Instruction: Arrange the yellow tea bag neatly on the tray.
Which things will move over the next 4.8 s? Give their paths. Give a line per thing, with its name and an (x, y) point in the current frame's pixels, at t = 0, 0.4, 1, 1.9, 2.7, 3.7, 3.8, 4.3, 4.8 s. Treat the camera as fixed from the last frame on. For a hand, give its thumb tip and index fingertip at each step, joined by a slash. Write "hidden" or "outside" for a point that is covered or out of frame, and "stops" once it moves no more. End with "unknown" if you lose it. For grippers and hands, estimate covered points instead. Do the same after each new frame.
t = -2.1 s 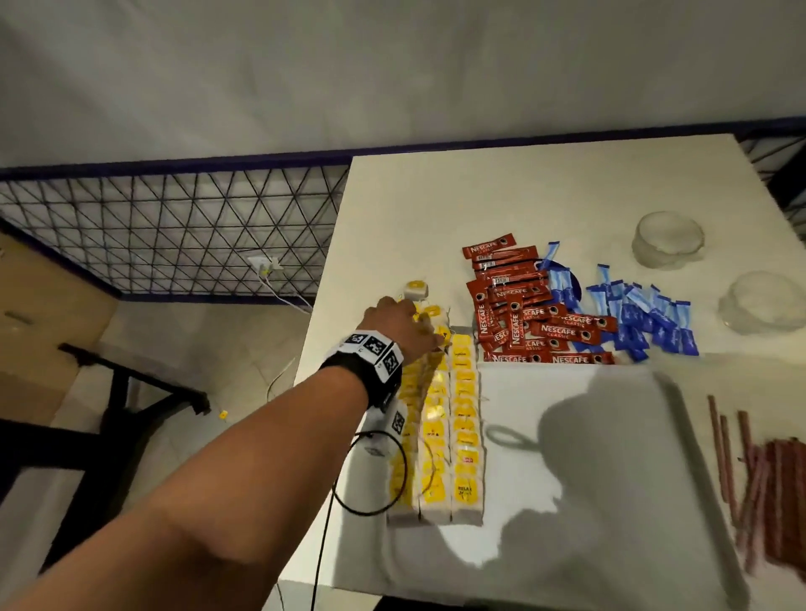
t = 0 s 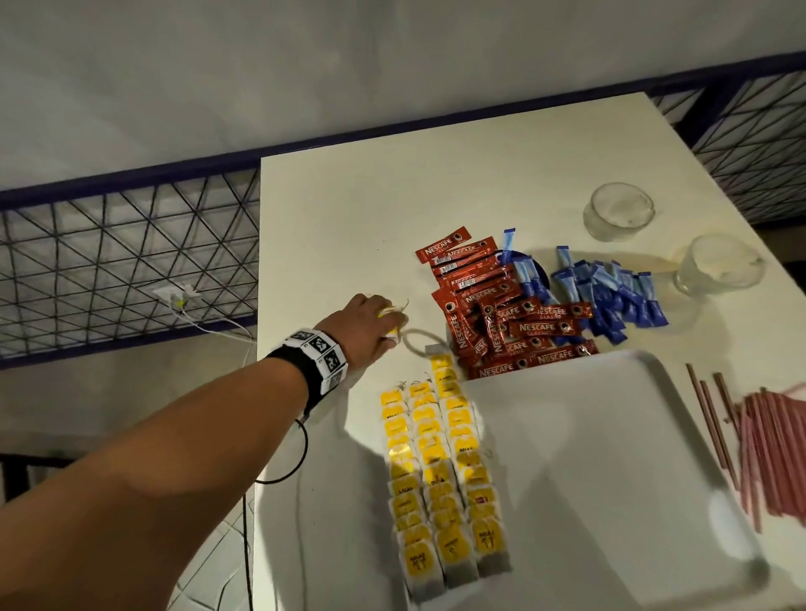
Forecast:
bunch of yellow tea bags: hidden hidden hidden (507, 568) outside outside outside outside (447, 608)
yellow-tagged tea bag: hidden hidden hidden (645, 558) (498, 573) (500, 575) (499, 571) (511, 606) outside

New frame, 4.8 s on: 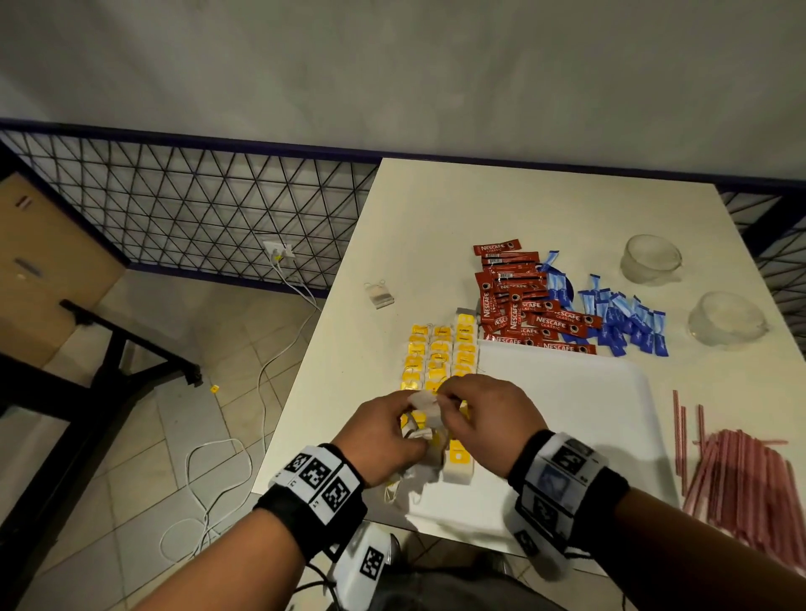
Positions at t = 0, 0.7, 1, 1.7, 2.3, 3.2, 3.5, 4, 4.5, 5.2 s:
bunch of yellow tea bags: (414, 432) (409, 424) (396, 431) (385, 465) (364, 469) (383, 470) (372, 436) (388, 424) (365, 424) (373, 373)
yellow-tagged tea bag: (426, 404) (439, 391) (444, 391) (433, 447) (424, 463) stops
yellow-tagged tea bag: hidden hidden hidden hidden hidden hidden (387, 416) (418, 403) (423, 378) (411, 370)
left hand: (422, 443)/(438, 409) (417, 437)/(451, 400) (395, 441)/(423, 420) (379, 480)/(418, 456) (356, 484)/(397, 457) (377, 487)/(411, 457) (395, 450)/(396, 387) (415, 436)/(420, 387) (407, 421)/(386, 398) (406, 366)/(401, 368)
right hand: (443, 402)/(439, 410) (440, 391)/(426, 359) (445, 384)/(448, 382) (431, 430)/(426, 424) (424, 450)/(425, 452) (423, 463)/(417, 447) (407, 410)/(395, 405) (422, 389)/(429, 397) (433, 365)/(437, 373) (413, 381)/(411, 360)

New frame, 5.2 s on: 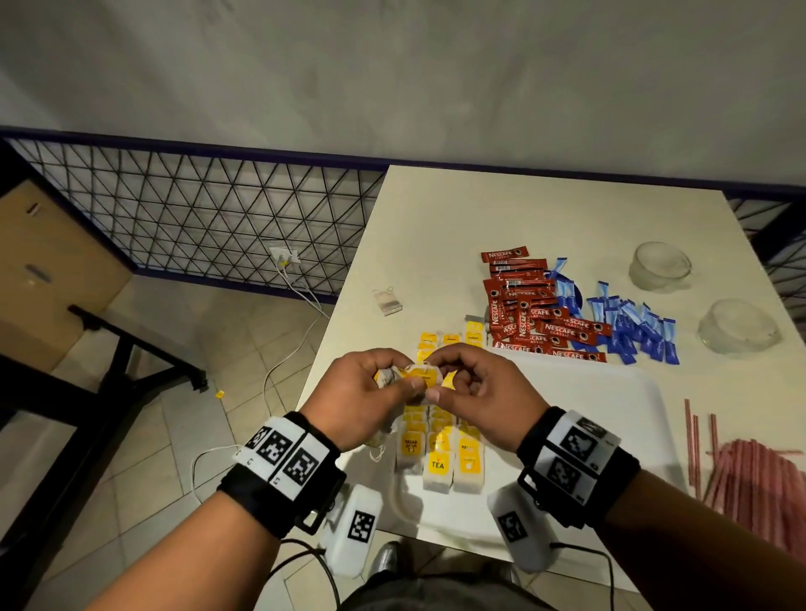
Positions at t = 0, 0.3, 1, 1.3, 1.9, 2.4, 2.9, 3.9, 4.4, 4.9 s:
bunch of yellow tea bags: (385, 382) (387, 384) (374, 443) (378, 447) (385, 454) hidden hidden (422, 411) (424, 403) (415, 392)
yellow-tagged tea bag: (423, 379) (424, 373) (408, 437) (408, 463) (408, 461) hidden hidden hidden hidden (410, 472)
left hand: (418, 375)/(414, 377) (421, 379)/(420, 384) (403, 439)/(397, 449) (409, 466)/(403, 474) (395, 458)/(389, 450) (430, 476)/(438, 462) (440, 478)/(452, 462) (453, 402)/(439, 393) (461, 398)/(445, 386) (446, 398)/(440, 363)
right hand: (426, 390)/(424, 370) (431, 365)/(430, 365) (435, 429)/(437, 428) (445, 472)/(444, 461) (446, 473)/(443, 462) (459, 481)/(452, 465) (455, 481)/(451, 461) (464, 376)/(461, 381) (450, 387)/(448, 371) (463, 385)/(464, 382)

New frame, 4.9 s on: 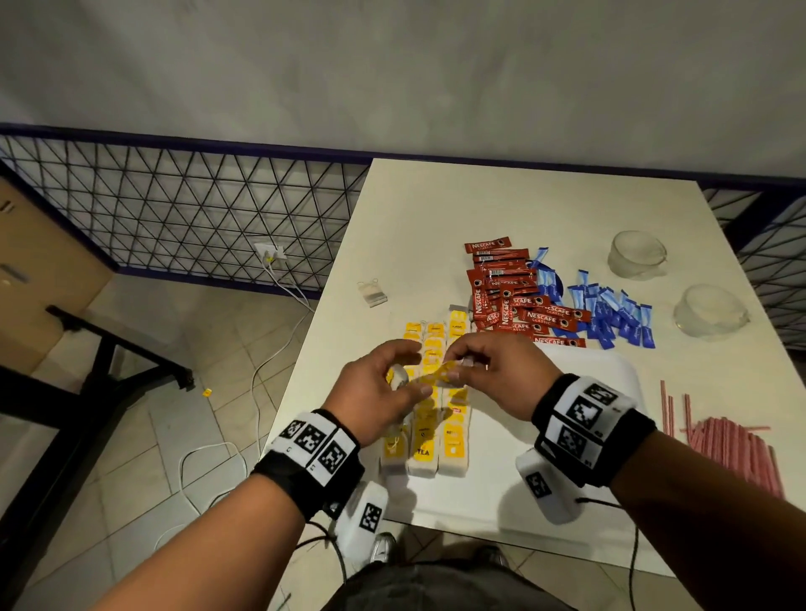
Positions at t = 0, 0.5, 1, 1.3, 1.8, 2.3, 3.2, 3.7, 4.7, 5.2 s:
bunch of yellow tea bags: (398, 378) (411, 390) (393, 412) (384, 425) (368, 444) (366, 448) (371, 447) (373, 446) (396, 458) hidden
yellow-tagged tea bag: (437, 377) (445, 382) (447, 377) (456, 439) (452, 467) stops
yellow-tagged tea bag: hidden hidden hidden hidden hidden hidden hidden (376, 413) (441, 399) (470, 405)
left hand: (428, 383)/(422, 349) (440, 391)/(430, 396) (443, 376)/(425, 386) (410, 408)/(409, 418) (389, 440)/(390, 448) (390, 447)/(389, 455) (396, 473)/(392, 471) (344, 366)/(400, 399) (390, 366)/(404, 396) (468, 399)/(471, 405)
right hand: (445, 370)/(445, 367) (449, 375)/(453, 372) (448, 379)/(458, 377) (458, 438)/(466, 432) (456, 468)/(464, 465) (458, 458)/(465, 455) (440, 480)/(440, 441) (401, 403)/(393, 405) (449, 391)/(455, 391) (477, 392)/(475, 394)

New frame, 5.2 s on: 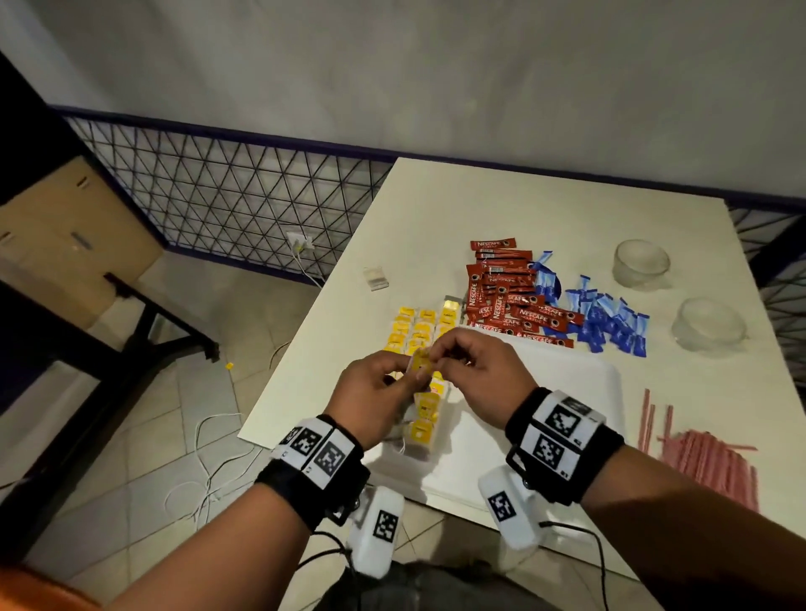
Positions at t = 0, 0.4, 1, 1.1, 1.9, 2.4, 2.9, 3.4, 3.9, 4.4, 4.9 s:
yellow-tagged tea bag: (421, 365) (390, 353) (373, 350) (374, 352) (392, 428) stops
yellow-tagged tea bag: hidden hidden hidden hidden hidden hidden hidden hidden hidden (370, 394) (383, 380)
left hand: (427, 366)/(429, 371) (397, 362)/(397, 364) (377, 354)/(379, 362) (379, 357)/(380, 366) (392, 433)/(373, 444) (388, 426)/(387, 429) (381, 420)/(377, 407) (362, 426)/(379, 414) (385, 467)/(397, 458) (362, 343)/(383, 370) (348, 323)/(394, 367)
right hand: (437, 361)/(430, 359) (394, 348)/(394, 353) (385, 355)/(394, 363) (386, 358)/(397, 366) (415, 442)/(420, 435) (415, 445)/(419, 435) (416, 445)/(419, 433) (417, 444)/(419, 432) (411, 446)/(418, 431) (383, 415)/(376, 386) (389, 387)/(386, 381)

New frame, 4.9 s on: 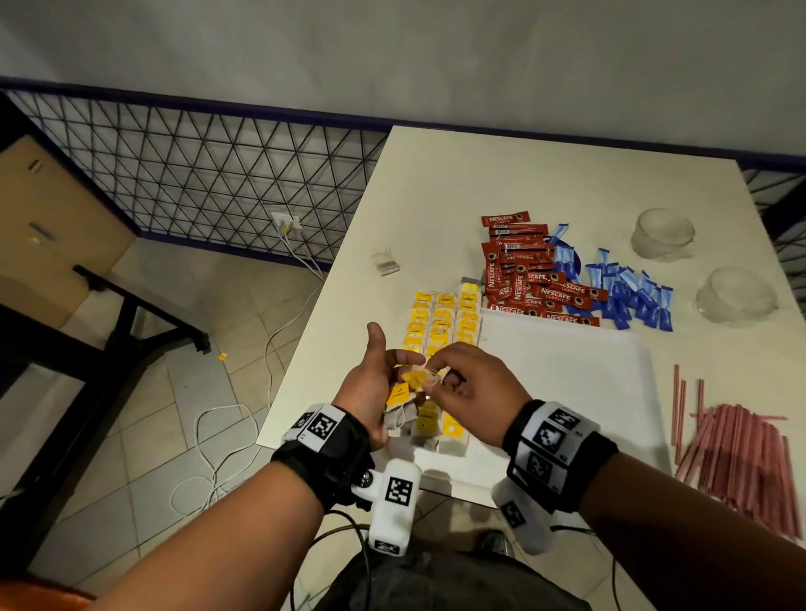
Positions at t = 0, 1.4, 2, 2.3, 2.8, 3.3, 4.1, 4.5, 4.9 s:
yellow-tagged tea bag: (419, 379) (432, 358) (415, 354) (397, 407) (398, 425) (399, 424) hidden hidden hidden
yellow-tagged tea bag: hidden hidden hidden hidden hidden hidden (410, 388) (448, 353) (443, 366)
left hand: (376, 320)/(426, 363) (445, 366)/(434, 366) (419, 363)/(412, 376) (393, 414)/(381, 425) (391, 427)/(382, 434) (388, 393)/(373, 414) (367, 329)/(418, 370) (407, 329)/(420, 363) (448, 367)/(451, 368)
right hand: (425, 386)/(423, 380) (440, 356)/(444, 360) (419, 353)/(425, 345) (423, 398)/(422, 399) (436, 430)/(433, 431) (413, 433)/(416, 422) (418, 397)/(401, 368) (462, 342)/(462, 349) (446, 364)/(452, 365)

